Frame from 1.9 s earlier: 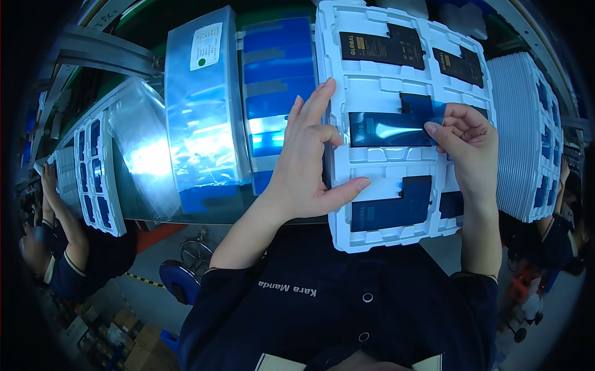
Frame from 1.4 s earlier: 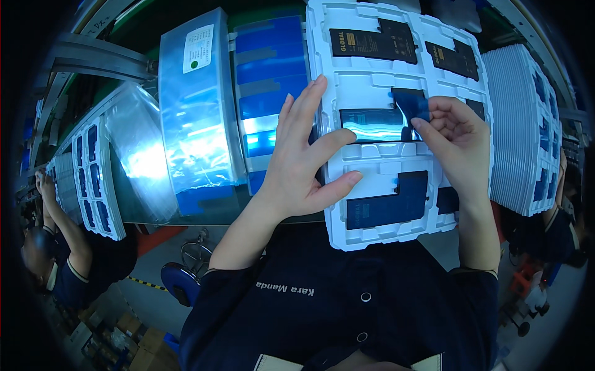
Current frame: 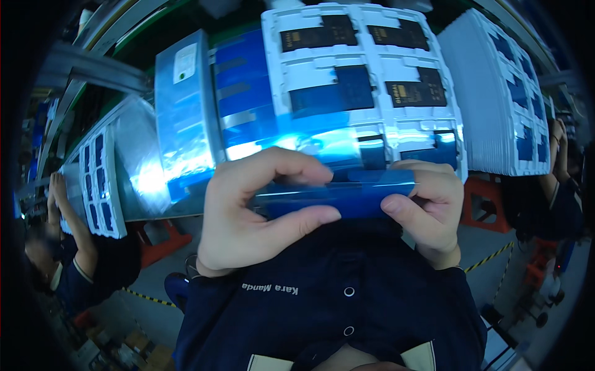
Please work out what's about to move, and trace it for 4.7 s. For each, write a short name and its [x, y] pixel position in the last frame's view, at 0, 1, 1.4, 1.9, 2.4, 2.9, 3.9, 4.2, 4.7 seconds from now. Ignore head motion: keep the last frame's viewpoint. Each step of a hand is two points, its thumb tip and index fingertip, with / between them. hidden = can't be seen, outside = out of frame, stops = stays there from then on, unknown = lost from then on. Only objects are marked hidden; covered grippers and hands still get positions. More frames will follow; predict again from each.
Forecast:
clear backing sheet with blue films: [321, 172] [368, 185] [372, 183] [371, 184] [369, 187] [377, 140] [292, 112] [298, 125] [298, 131]
blue protective film piece: [344, 195] [418, 97] [416, 100] [417, 97] [415, 95] stops
blue protective film piece: hidden hidden hidden hidden hidden hidden [306, 55] [320, 20] [323, 31]
left hand: [339, 219]/[324, 182] [383, 144]/[377, 128] [382, 146]/[378, 127] [383, 145]/[377, 129] [384, 137]/[375, 127] [289, 35]/[373, 80] [294, 66]/[281, 80] [305, 79]/[277, 76] [295, 104]/[279, 73]
right hand: [376, 216]/[378, 198] [443, 93]/[446, 76] [439, 96]/[441, 82] [438, 96]/[440, 81] [436, 98]/[452, 67] [415, 123]/[402, 102] [347, 37]/[340, 32] [358, 4]/outside [349, 24]/[351, 12]

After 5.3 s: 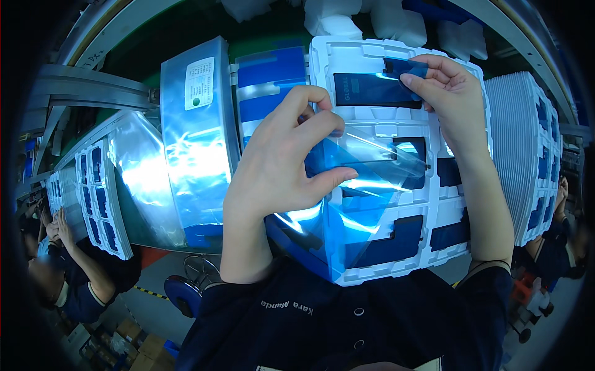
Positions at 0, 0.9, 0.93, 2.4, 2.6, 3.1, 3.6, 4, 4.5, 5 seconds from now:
clear backing sheet with blue films: [342, 199] [345, 164] [345, 166] [368, 190] [366, 185] [363, 179] [365, 177] stops
blue protective film piece: hidden hidden hidden [451, 119] [502, 90] [474, 100] [472, 99] [471, 101] [468, 100] [464, 103]
left hand: [350, 180]/[334, 133] [303, 115]/[309, 109] [290, 113]/[305, 107] [364, 157]/[341, 148] [352, 149]/[339, 137] [339, 140]/[332, 134] [339, 138]/[332, 132] [338, 138]/[331, 131] [339, 137]/[333, 130] [343, 131]/[339, 128]
right hand: [406, 80]/[410, 62] [404, 164]/[394, 93] [400, 171]/[387, 100] [454, 105]/[443, 92] [499, 91]/[491, 71] [477, 98]/[482, 87] [474, 99]/[481, 93] [473, 100]/[480, 93] [466, 101]/[477, 86] [477, 218]/[476, 210]

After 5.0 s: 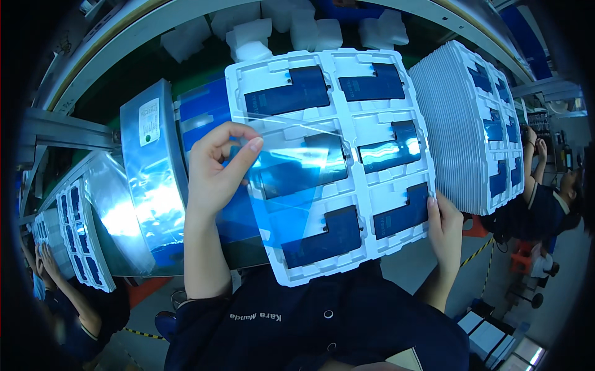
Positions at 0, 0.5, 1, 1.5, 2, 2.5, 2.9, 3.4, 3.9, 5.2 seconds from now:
white plastic battery tray: [340, 162] [351, 164] [365, 163] [487, 185] [498, 139] [496, 121] stops
clear backing sheet with blue films: [284, 176] [281, 178] [271, 169] [245, 172] [247, 173] [272, 198] [293, 264] [296, 285] [301, 294] [313, 286]
blue protective film piece: [305, 174] [308, 174] [304, 164] [471, 177] [499, 143] [491, 117] [495, 130] stops
blue protective film piece: [390, 152] [402, 147] [414, 148] [513, 186] [521, 156] [514, 128] [515, 137] stops
blue protective film piece: [288, 96] [290, 94] [293, 89] [464, 106] [494, 96] [479, 71] [483, 84] stops
blue protective film piece: [372, 86] [380, 85] [395, 87] [510, 131] [517, 116] [504, 87] [505, 92] hidden hidden hidden
blue protective film piece: hidden hidden hidden hidden hidden hidden hidden hidden [321, 291] [323, 236]
left hand: [258, 140]/[257, 139] [265, 132]/[263, 132] [233, 120]/[243, 122] [200, 116]/[214, 117] [203, 123]/[218, 120] [218, 157]/[233, 155] [246, 252]/[257, 234] [253, 304]/[275, 253] [295, 301]/[292, 289] [294, 291]/[285, 281]
right hand: [431, 199]/[430, 192] [466, 204]/[455, 202] [392, 250]/[407, 210] [492, 255]/[497, 226] [513, 196]/[514, 187] [515, 174]/[517, 172] [521, 197]/[528, 196] [342, 272]/[320, 278] [334, 291]/[329, 278] [349, 232]/[351, 203]

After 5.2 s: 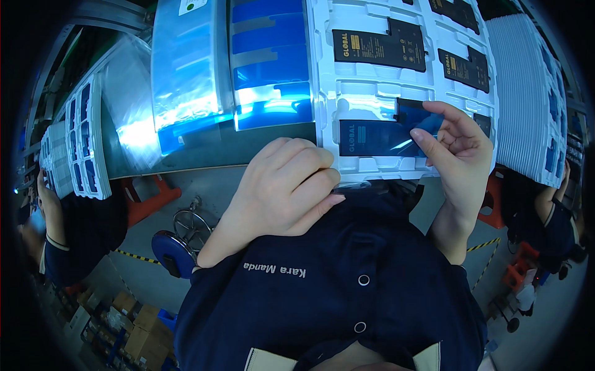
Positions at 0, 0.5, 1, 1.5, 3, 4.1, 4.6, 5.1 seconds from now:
clear backing sheet with blue films: [363, 195] [368, 196] [363, 179] [343, 193] hidden hidden hidden hidden
clear backing sheet with blue films: [271, 60] [271, 60] [271, 60] [271, 60] [271, 60] [271, 60] [271, 60] [269, 43]
blue protective film piece: hidden hidden [393, 172] [384, 148] [477, 133] [476, 143] [479, 138] [479, 138]
left hand: [335, 200]/[330, 181] [340, 192]/[329, 176] [342, 179]/[345, 135] [331, 164]/[330, 129] [427, 179]/[437, 110] [427, 181]/[437, 137] [272, 87]/[263, 56] [284, 85]/[270, 65]
right hand: [418, 135]/[425, 104] [411, 137]/[418, 104] [408, 187]/[402, 162] [424, 153]/[418, 139] [494, 141]/[509, 119] [474, 146]/[494, 123] [491, 146]/[498, 128] [491, 138]/[496, 119]

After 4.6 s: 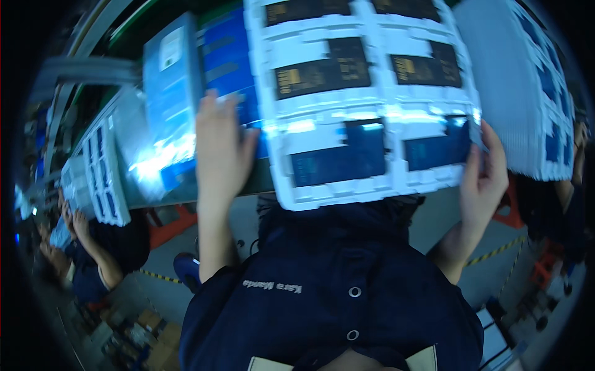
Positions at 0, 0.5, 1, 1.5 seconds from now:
clear backing sheet with blue films: [232, 79] [237, 87] [239, 242] [280, 194]
left hand: [245, 126]/[232, 100] [257, 122]/[242, 106] [249, 238]/[241, 214] [282, 186]/[272, 176]
right hand: [478, 148]/[483, 125] [477, 139]/[480, 116] [406, 251]/[390, 159] [343, 175]/[343, 158]

